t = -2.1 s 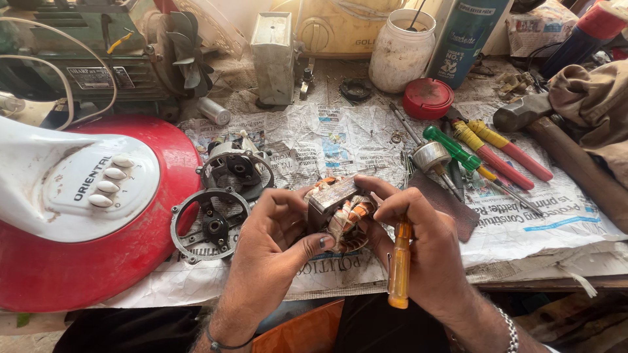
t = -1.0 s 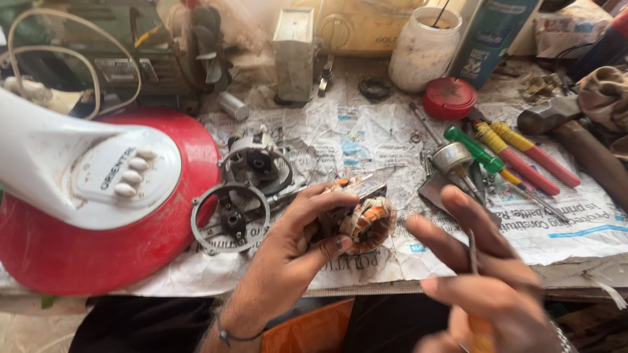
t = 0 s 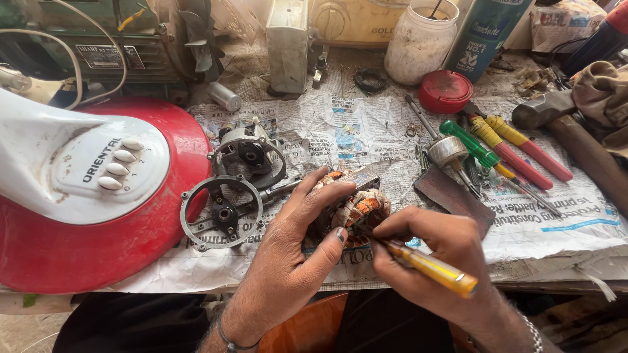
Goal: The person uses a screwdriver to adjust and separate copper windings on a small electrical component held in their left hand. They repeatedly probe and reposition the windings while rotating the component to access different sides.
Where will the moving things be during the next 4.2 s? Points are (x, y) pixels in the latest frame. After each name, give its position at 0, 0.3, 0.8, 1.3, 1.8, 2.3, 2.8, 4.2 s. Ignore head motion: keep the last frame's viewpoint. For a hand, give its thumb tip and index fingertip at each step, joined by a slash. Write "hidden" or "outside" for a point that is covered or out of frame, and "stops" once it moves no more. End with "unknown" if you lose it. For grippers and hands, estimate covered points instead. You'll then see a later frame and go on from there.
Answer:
yellow-handled screwdriver: (416, 260) (409, 260) (402, 261) (405, 262) (400, 260) (402, 256) (406, 259) (399, 260)
left hand: (340, 237)/(348, 187) (342, 252)/(348, 186) (342, 255)/(351, 187) (347, 256)/(358, 192) (342, 256)/(356, 190) (350, 252)/(360, 190) (346, 254)/(362, 191) (341, 257)/(358, 195)
right hand: (376, 248)/(381, 231) (371, 248)/(373, 228) (371, 252)/(371, 229) (371, 253)/(373, 232) (370, 257)/(372, 235) (377, 252)/(378, 230) (383, 263)/(381, 234) (377, 260)/(381, 238)

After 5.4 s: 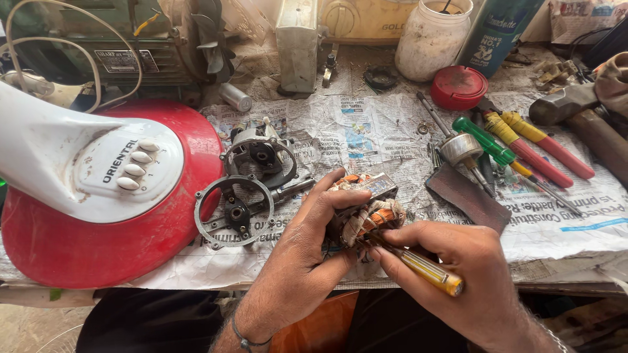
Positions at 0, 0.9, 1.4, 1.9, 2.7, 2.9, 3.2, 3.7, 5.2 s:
yellow-handled screwdriver: (415, 262) (407, 258) (411, 257) (516, 251) (425, 255) (422, 251) (422, 250) (412, 252) (417, 252)
right hand: (381, 254)/(384, 236) (377, 253)/(383, 236) (378, 255)/(384, 234) (470, 259)/(470, 229) (386, 249)/(385, 238) (386, 246)/(383, 236) (385, 246)/(384, 236) (381, 244)/(382, 234) (380, 248)/(380, 237)

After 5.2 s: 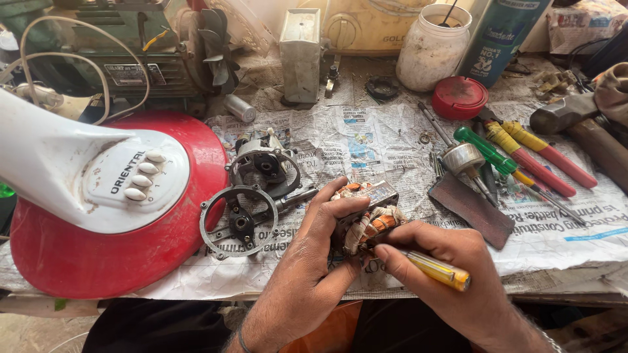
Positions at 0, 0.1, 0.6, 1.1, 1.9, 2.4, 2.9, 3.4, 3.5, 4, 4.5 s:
right hand: (383, 257)/(383, 246) (383, 256)/(382, 245) (390, 257)/(387, 243) (397, 257)/(396, 244) (390, 261)/(389, 246) (389, 264)/(386, 248) (392, 258)/(388, 245) (393, 259)/(390, 245) (394, 260)/(390, 246) (386, 263)/(384, 247) (384, 260)/(382, 247)

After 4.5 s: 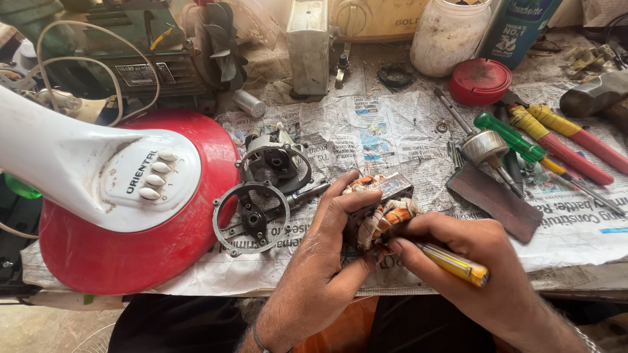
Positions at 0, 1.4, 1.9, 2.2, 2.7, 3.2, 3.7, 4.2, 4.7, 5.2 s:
yellow-handled screwdriver: (436, 255) (435, 254) (436, 253) (429, 258) (431, 255) (432, 255) (436, 255) (472, 274) (428, 281) (416, 285)
left hand: (373, 257)/(375, 194) (372, 257)/(374, 195) (372, 256)/(373, 195) (374, 256)/(373, 193) (374, 255)/(375, 193) (371, 256)/(375, 194) (374, 256)/(373, 195) (384, 264)/(369, 197) (377, 269)/(371, 208) (375, 267)/(366, 210)
right hand: (400, 254)/(399, 240) (398, 248)/(396, 236) (396, 250)/(394, 238) (398, 254)/(396, 244) (397, 250)/(391, 238) (398, 254)/(393, 240) (400, 250)/(398, 241) (426, 272)/(417, 247) (390, 268)/(399, 250) (379, 270)/(387, 254)

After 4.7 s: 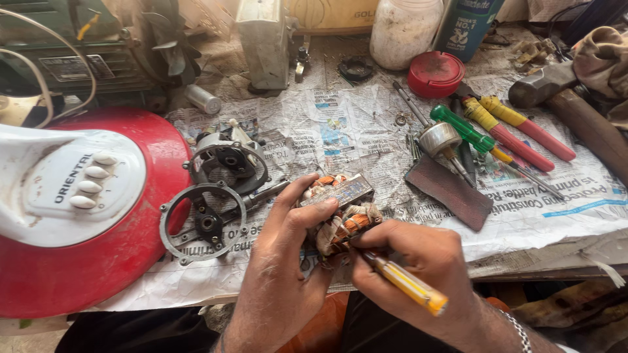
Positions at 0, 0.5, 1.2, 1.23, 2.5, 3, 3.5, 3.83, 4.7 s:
yellow-handled screwdriver: (392, 272) (381, 277) (374, 294) (375, 299) (370, 304) (380, 290) (378, 287) (381, 283) (384, 287)
left hand: (343, 264)/(333, 204) (342, 261)/(329, 205) (333, 264)/(320, 209) (332, 263)/(320, 210) (337, 262)/(325, 208) (343, 256)/(329, 206) (345, 255)/(329, 204) (342, 255)/(328, 206) (346, 250)/(330, 203)
right hand: (356, 262)/(364, 243) (346, 264)/(353, 248) (347, 295)/(350, 261) (347, 296)/(350, 263) (350, 291)/(364, 282) (355, 290)/(364, 267) (363, 284)/(374, 273) (357, 284)/(366, 267) (352, 282)/(365, 265)

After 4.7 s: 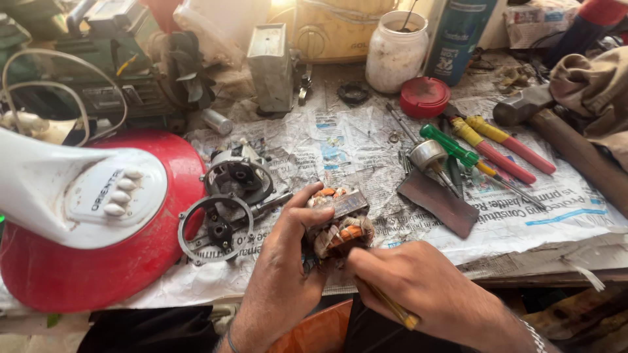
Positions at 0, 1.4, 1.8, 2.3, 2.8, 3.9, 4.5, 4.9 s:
yellow-handled screwdriver: (380, 294) (392, 270) (396, 260) (388, 254) (383, 244) (379, 251) stops
left hand: (344, 259)/(328, 214) (344, 262)/(327, 204) (344, 261)/(328, 200) (341, 259)/(328, 197) (343, 260)/(327, 197) (342, 260)/(330, 199) stops
right hand: (351, 289)/(362, 273) (371, 275)/(371, 258) (382, 266)/(383, 248) (384, 262)/(394, 239) (381, 255)/(398, 237) (367, 261)/(396, 246) (365, 260)/(391, 247) (365, 259)/(390, 248)

